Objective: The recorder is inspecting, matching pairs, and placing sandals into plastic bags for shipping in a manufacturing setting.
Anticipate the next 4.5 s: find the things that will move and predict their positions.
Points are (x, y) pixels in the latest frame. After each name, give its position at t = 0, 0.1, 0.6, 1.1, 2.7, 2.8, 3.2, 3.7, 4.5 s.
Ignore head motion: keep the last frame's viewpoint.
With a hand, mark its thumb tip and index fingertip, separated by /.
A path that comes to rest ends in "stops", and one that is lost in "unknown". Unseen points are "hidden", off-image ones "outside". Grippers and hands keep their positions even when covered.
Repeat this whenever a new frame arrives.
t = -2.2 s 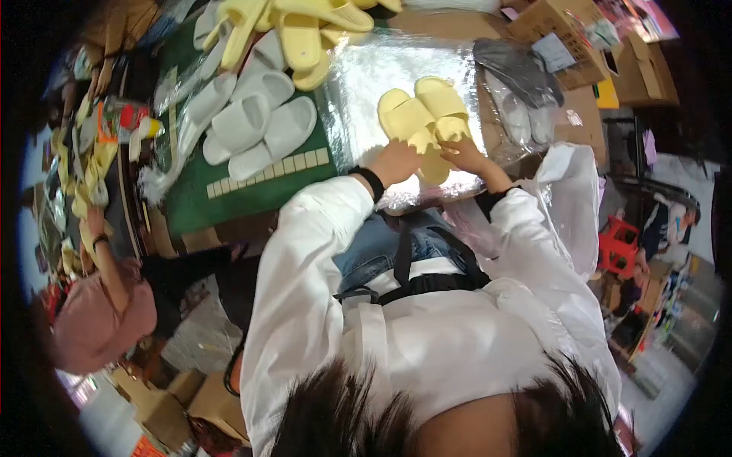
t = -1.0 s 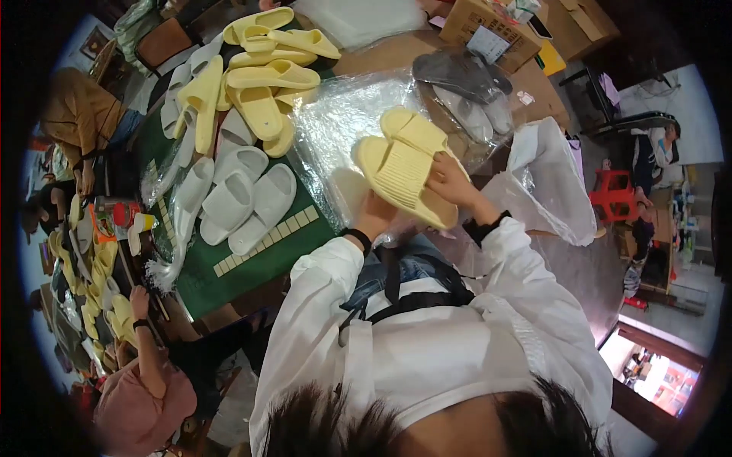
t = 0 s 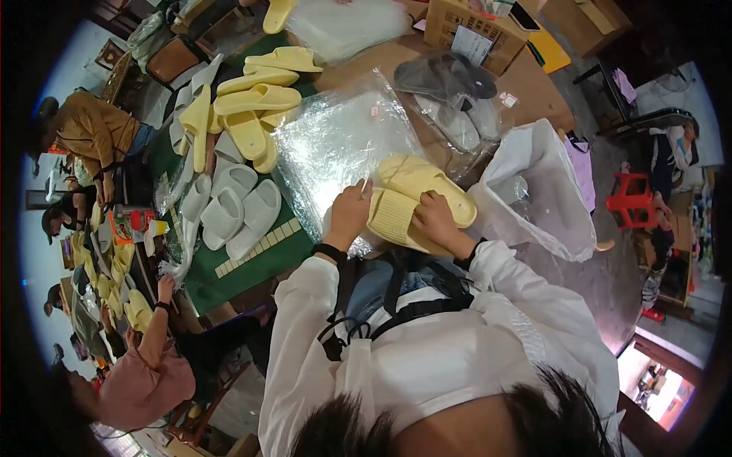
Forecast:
pair of yellow sandals: (416, 203) (416, 200) (383, 179) (367, 186) stops
left hand: (364, 199)/(368, 182) (367, 199)/(372, 179) (368, 197)/(368, 179) (443, 260)/(449, 250) (458, 198)/(454, 196) (468, 228)/(446, 207) (447, 239)/(432, 226) (449, 266)/(463, 253) (428, 283)/(449, 278)
right hand: (413, 218)/(418, 215) (407, 214)/(412, 211) (392, 198)/(386, 190) (384, 170)/(388, 168) (413, 193)/(416, 191) (403, 197)/(406, 195) (366, 219)/(369, 218) (359, 167)/(361, 166) (383, 115)/(384, 111)

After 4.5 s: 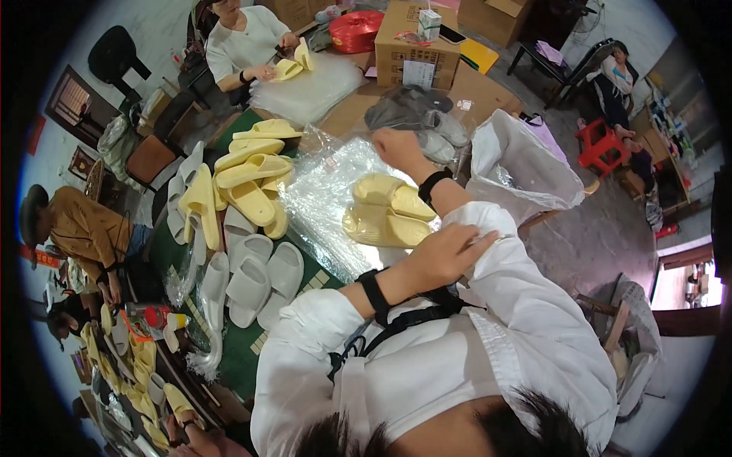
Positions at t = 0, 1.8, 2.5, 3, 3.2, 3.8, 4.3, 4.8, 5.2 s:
pair of yellow sandals: (389, 213) (389, 213) (389, 213) (389, 213) (389, 213) (394, 212) (389, 212) (422, 231) (402, 236)
left hand: (473, 254)/(488, 236) (425, 205)/(426, 193) (384, 215)/(383, 214) (359, 190)/(358, 190) (349, 191)/(348, 191) (367, 215)/(358, 209) (364, 225)/(362, 209) (340, 203)/(340, 194) (358, 206)/(358, 200)
right hand: (377, 149)/(376, 146) (369, 171)/(362, 170) (317, 261)/(316, 255) (342, 264)/(334, 258) (352, 257)/(341, 247) (411, 236)/(409, 230) (396, 229)/(391, 217) (437, 229)/(431, 225) (419, 234)/(414, 230)

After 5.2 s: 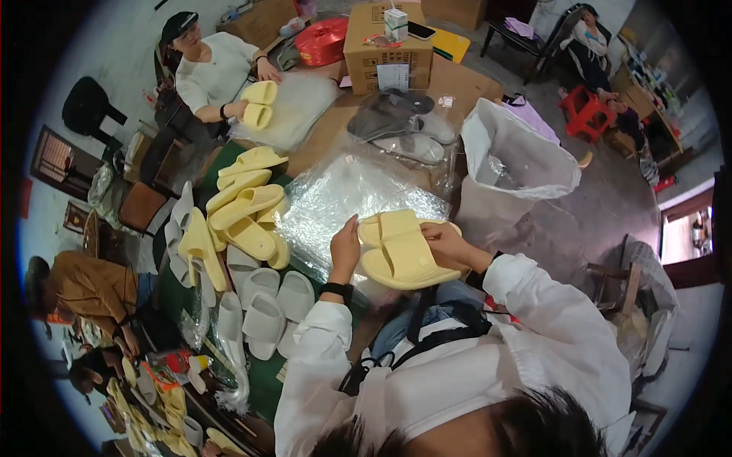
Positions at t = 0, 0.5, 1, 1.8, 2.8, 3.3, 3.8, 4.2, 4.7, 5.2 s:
pair of yellow sandals: (405, 249) (428, 234) (425, 224) (372, 218) (522, 172) (512, 192) (498, 206) stops
clear plastic bag: (360, 217) (358, 222) (362, 214) (372, 217) (526, 170) (509, 191) (498, 208) stops
bagged pair of black sandals: (390, 115) (390, 115) (390, 115) (390, 115) (390, 115) (390, 115) (392, 121) (395, 137) (396, 139) (405, 149)
left hand: (355, 226)/(355, 219) (344, 223)/(345, 219) (385, 251)/(380, 234) (354, 220)/(355, 208) (468, 203)/(458, 191) (483, 206)/(475, 185) (485, 222)/(480, 196) (484, 223)/(481, 197) (479, 231)/(475, 208) (477, 233)/(474, 213)
right hand: (421, 244)/(415, 241) (434, 230)/(433, 229) (426, 239)/(427, 233) (375, 233)/(370, 218) (554, 159)/(553, 164) (498, 173)/(500, 167) (433, 116)/(436, 120) (448, 145)/(451, 144) (450, 152)/(451, 150) (446, 163)/(446, 165)

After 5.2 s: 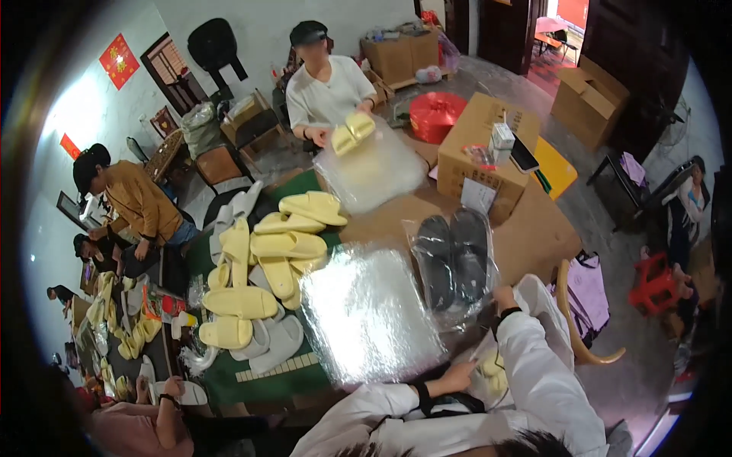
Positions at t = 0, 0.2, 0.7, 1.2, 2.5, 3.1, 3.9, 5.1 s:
bagged pair of black sandals: (453, 262) (449, 259) (448, 273) (549, 311) (504, 352) (514, 350) (521, 350) (514, 349)
bagged pair of light grey sandals: (475, 299) (475, 299) (484, 264) (603, 294) (533, 313) (548, 314) (549, 308) (531, 341)
left hand: (463, 377)/(473, 358) (466, 375)/(475, 358) (469, 380)/(475, 355) (477, 358)/(475, 335) (478, 351)/(483, 320) (479, 349)/(481, 317) (472, 340)/(481, 317) (464, 347)/(470, 322)
right hand: (483, 293)/(483, 293) (484, 286)/(486, 288) (493, 289)/(497, 287) (586, 364)/(591, 353) (544, 351)/(543, 350) (558, 356)/(565, 352) (572, 348)/(569, 346) (589, 322)/(587, 323)

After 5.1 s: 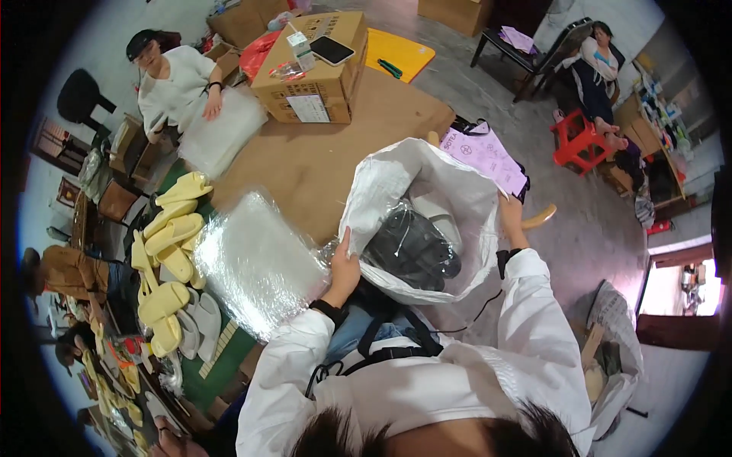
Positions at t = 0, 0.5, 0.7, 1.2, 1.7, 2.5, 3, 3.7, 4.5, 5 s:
second pair of yellow sandals: (165, 318) (165, 318) (165, 318) (158, 319) (182, 309) (231, 302) (279, 250) (281, 244) (315, 326) (312, 318)
left hand: (352, 253)/(347, 226) (359, 245)/(345, 222) (325, 261)/(307, 241) (183, 320)/(158, 320) (199, 309)/(181, 292) (224, 290)/(230, 283) (290, 313)/(289, 306) (290, 315)/(294, 303) (274, 300)/(272, 289) (269, 289)/(268, 287)
right hand: (502, 192)/(502, 193) (514, 263)/(514, 260) (461, 306)/(457, 308) (274, 296)/(278, 297) (241, 319)/(246, 320) (258, 331)/(258, 303) (298, 236)/(302, 223) (280, 251)/(283, 241) (324, 331)/(316, 324) (319, 318)/(315, 315)

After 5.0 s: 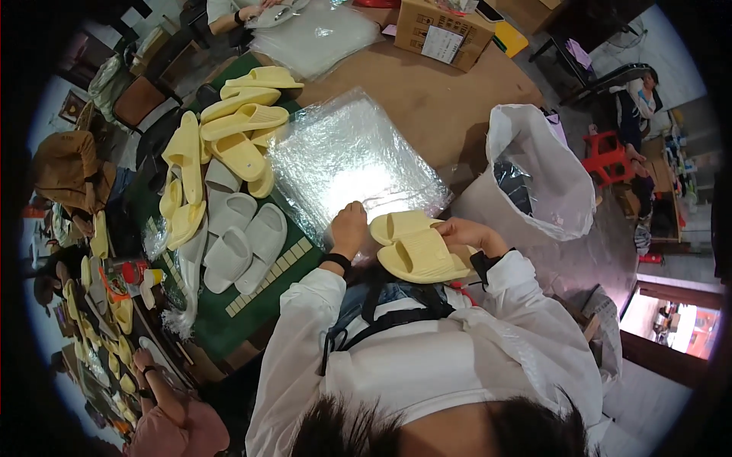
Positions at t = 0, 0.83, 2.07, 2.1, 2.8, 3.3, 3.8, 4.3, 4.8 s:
second pair of yellow sandals: (419, 247) (411, 187) (355, 144) (355, 142) (444, 104) stops
second clear plastic bag: (355, 174) (356, 166) (352, 147) (354, 146) (444, 109) stops
pair of grey sandals: hidden hidden hidden hidden (185, 225) (193, 232) (215, 223) (320, 166) (384, 154)
left hand: (360, 211)/(358, 209) (396, 211)/(401, 192) (407, 187)/(404, 168) (402, 187)/(396, 168) (255, 258)/(232, 269) (240, 243)/(219, 255) (207, 215)/(203, 213) (341, 172)/(308, 157) (402, 225)/(401, 221)
right hand: (436, 245)/(425, 242) (414, 195)/(417, 194) (390, 164)/(382, 159) (393, 151)/(386, 146) (481, 108)/(489, 101) (410, 185)/(411, 171) (392, 195)/(392, 180) (366, 230)/(355, 181) (416, 163)/(419, 136)

